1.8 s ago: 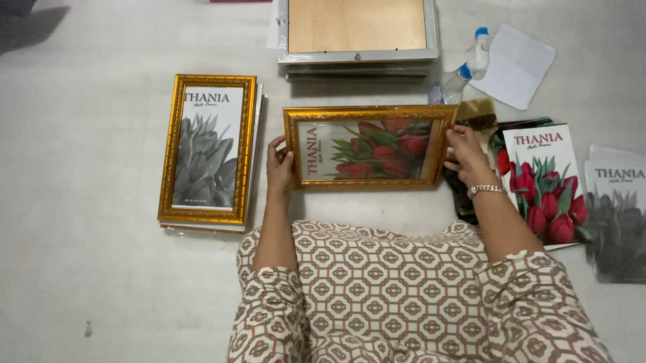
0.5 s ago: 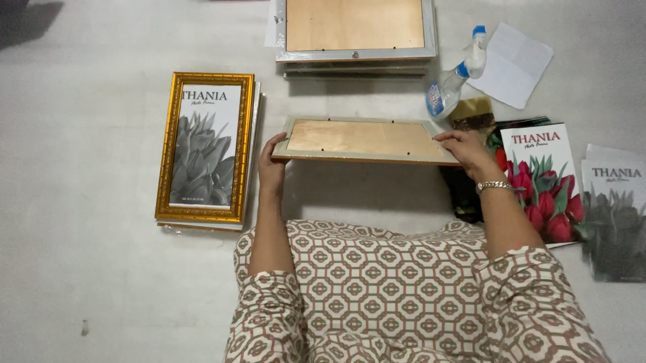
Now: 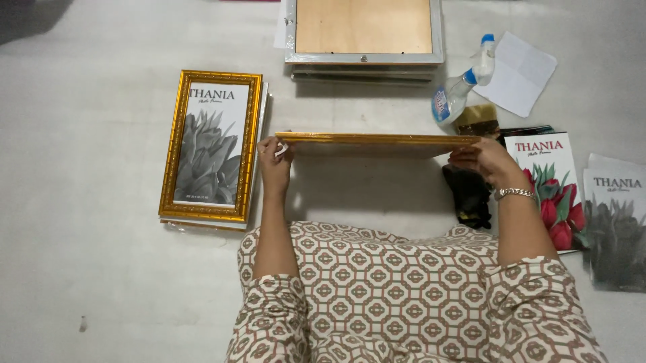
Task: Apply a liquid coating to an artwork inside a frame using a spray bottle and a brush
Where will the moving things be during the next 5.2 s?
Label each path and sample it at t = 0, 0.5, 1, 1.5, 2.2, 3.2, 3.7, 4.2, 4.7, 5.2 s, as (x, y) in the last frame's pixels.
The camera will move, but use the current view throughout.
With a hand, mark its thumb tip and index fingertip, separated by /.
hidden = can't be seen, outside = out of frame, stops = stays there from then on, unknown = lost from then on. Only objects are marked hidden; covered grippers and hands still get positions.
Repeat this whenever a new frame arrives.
gold frame with red tulip print: (376, 142) (377, 140) (376, 133) (357, 136) (349, 38) (358, 5) stops
gold frame with grey tulip print: (211, 145) (211, 145) (211, 145) (211, 145) (211, 145) (211, 145) (205, 156) (226, 150) (264, 144) (357, 134)
left hand: (295, 145)/(286, 134) (302, 152)/(298, 142) (300, 148)/(300, 142) (290, 153)/(286, 152) (290, 83)/(280, 73) (208, 195)/(187, 190) (233, 223)/(194, 231) (243, 223)/(204, 228) (226, 205)/(195, 194) (298, 133)/(285, 112)
right hand: (458, 148)/(456, 144) (432, 155)/(438, 150) (447, 158)/(452, 148) (435, 152)/(448, 142) (433, 81)/(454, 62) (308, 172)/(305, 165) (275, 121)/(282, 107) (292, 103)/(304, 75) (339, 112)/(349, 98) (420, 166)/(426, 169)

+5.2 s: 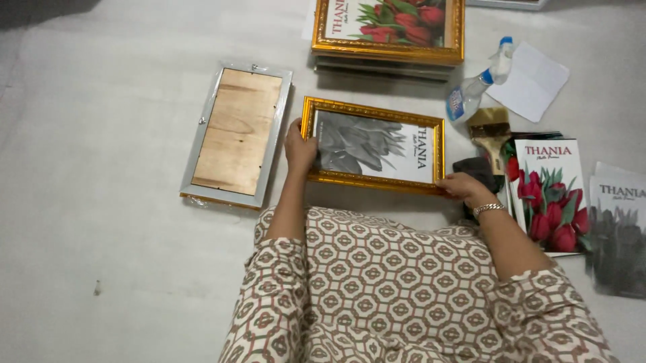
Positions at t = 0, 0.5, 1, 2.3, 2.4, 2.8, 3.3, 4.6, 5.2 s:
gold frame with grey tulip print: (372, 146) (377, 162) stops
clear spray bottle with blue nozzle: (477, 85) (477, 85) (477, 85) (477, 85) (477, 85) (491, 91) (478, 93) stops
wide wooden paintbrush: (492, 141) (492, 141) (492, 141) (492, 141) (492, 141) (492, 141) (492, 141) (461, 153) (448, 183)
left hand: (312, 141)/(301, 119) (317, 165)/(307, 142) (313, 169)/(306, 149) (313, 150)/(296, 142) (312, 150)/(296, 142) (312, 150)/(295, 142) (313, 152)/(295, 143) (322, 156)/(296, 141) (323, 156)/(296, 143)
right hand: (435, 181)/(441, 184) (428, 194)/(446, 197) (430, 191)/(443, 190) (476, 100)/(503, 91) (478, 82)/(514, 77) (488, 79)/(514, 74) (468, 88)/(491, 77) (465, 143)/(474, 146) (437, 178)/(437, 176)

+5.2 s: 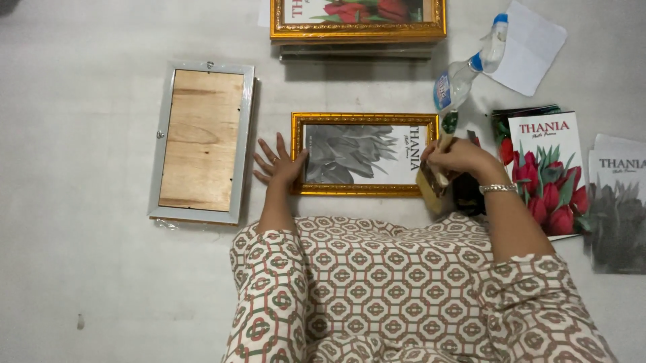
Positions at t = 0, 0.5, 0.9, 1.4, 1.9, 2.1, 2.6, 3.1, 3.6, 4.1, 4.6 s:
wide wooden paintbrush: (438, 166) (436, 146) (442, 157) (358, 162) (332, 109) (329, 144) (322, 131) (446, 129) (318, 134) (415, 118) (362, 137)
left hand: (307, 147)/(277, 134) (306, 144)/(277, 134) (299, 139)/(277, 133) (297, 136)/(280, 133) stops
right hand: (427, 164)/(426, 161) (425, 142)/(434, 146) (432, 164)/(429, 152) (353, 170)/(350, 157) (323, 116)/(323, 102) (318, 151)/(319, 138) (325, 139)/(320, 124) (449, 136)/(453, 129) (323, 140)/(314, 129) (412, 132)/(419, 125) (352, 137)/(361, 135)

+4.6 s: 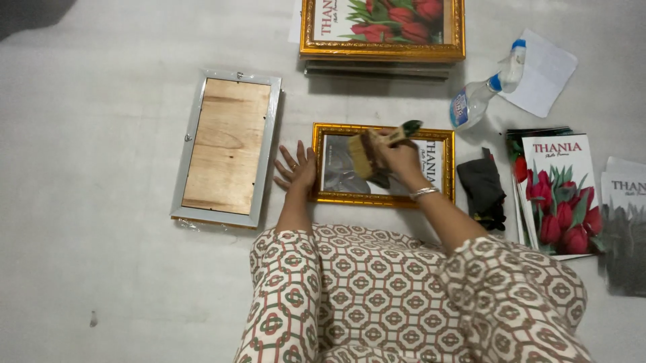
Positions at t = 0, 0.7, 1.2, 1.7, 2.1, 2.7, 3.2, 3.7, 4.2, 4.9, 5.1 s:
wide wooden paintbrush: (378, 148) (345, 161) (423, 161) (404, 165) (423, 171) (399, 171) (380, 176) (365, 171) (350, 174) (342, 153) (346, 101)
right hand: (369, 148)/(377, 146) (334, 164)/(341, 153) (414, 167)/(423, 164) (398, 167)/(406, 161) (425, 173)/(420, 161) (401, 170)/(399, 161) (379, 174)/(377, 166) (362, 170)/(363, 163) (347, 176)/(349, 169) (336, 153)/(342, 148) (344, 111)/(347, 98)

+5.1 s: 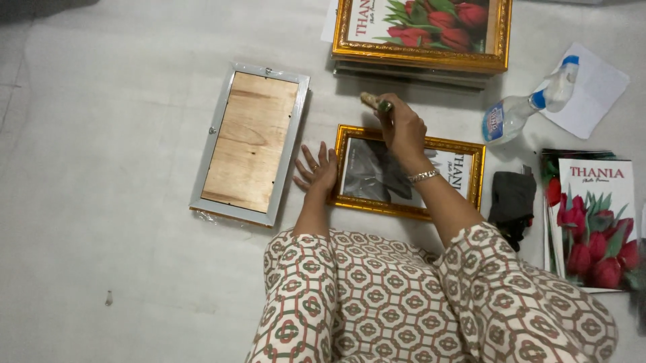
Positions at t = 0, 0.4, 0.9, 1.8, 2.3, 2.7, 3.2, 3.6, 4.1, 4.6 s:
wide wooden paintbrush: (376, 104) (365, 157) (361, 140) (374, 127) (418, 120) (453, 134) (451, 158) (456, 190) (460, 186) (477, 147)
right hand: (374, 114)/(378, 101) (362, 157)/(368, 153) (354, 141)/(366, 135) (366, 128)/(374, 121) (410, 123)/(422, 123) (451, 137)/(457, 126) (460, 161)/(461, 161) (457, 187)/(457, 183) (465, 186)/(460, 174) (476, 151)/(479, 137)

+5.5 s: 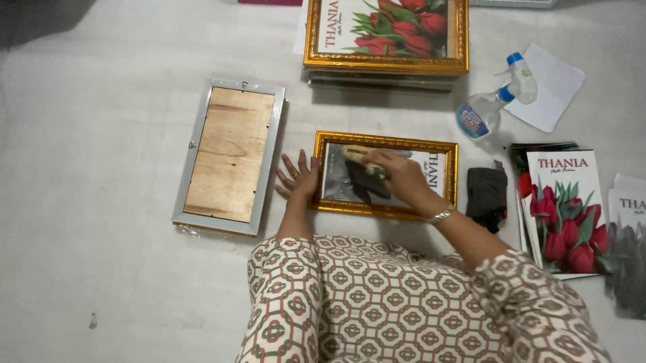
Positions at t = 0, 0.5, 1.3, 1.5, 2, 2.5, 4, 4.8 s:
wide wooden paintbrush: (363, 158) (392, 162) (459, 202) (460, 187) (356, 180) (350, 121) (347, 160) (401, 170)
right hand: (377, 171)/(364, 157) (411, 173)/(390, 161) (452, 190)/(460, 195) (455, 183)/(463, 183) (352, 183)/(357, 177) (347, 127)/(352, 118) (336, 164)/(352, 160) (402, 173)/(410, 167)

